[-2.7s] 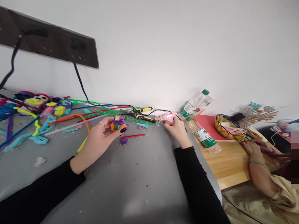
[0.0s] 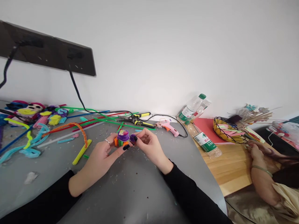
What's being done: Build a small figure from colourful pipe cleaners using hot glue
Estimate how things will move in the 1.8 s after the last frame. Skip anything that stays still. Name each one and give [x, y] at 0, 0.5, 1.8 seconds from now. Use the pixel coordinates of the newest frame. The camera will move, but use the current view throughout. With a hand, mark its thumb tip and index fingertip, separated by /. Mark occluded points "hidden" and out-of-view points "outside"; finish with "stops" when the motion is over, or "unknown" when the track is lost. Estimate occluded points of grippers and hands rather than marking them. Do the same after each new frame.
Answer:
multicoloured pipe cleaner figure: [122, 139] [127, 142] [128, 143]
small purple pipe cleaner coil: [133, 139] [138, 132] [133, 136]
left hand: [126, 144]/[126, 141] [129, 147]/[127, 149] [130, 147]/[131, 144]
right hand: [133, 138]/[139, 140] [144, 133]/[140, 135] [145, 139]/[136, 137]

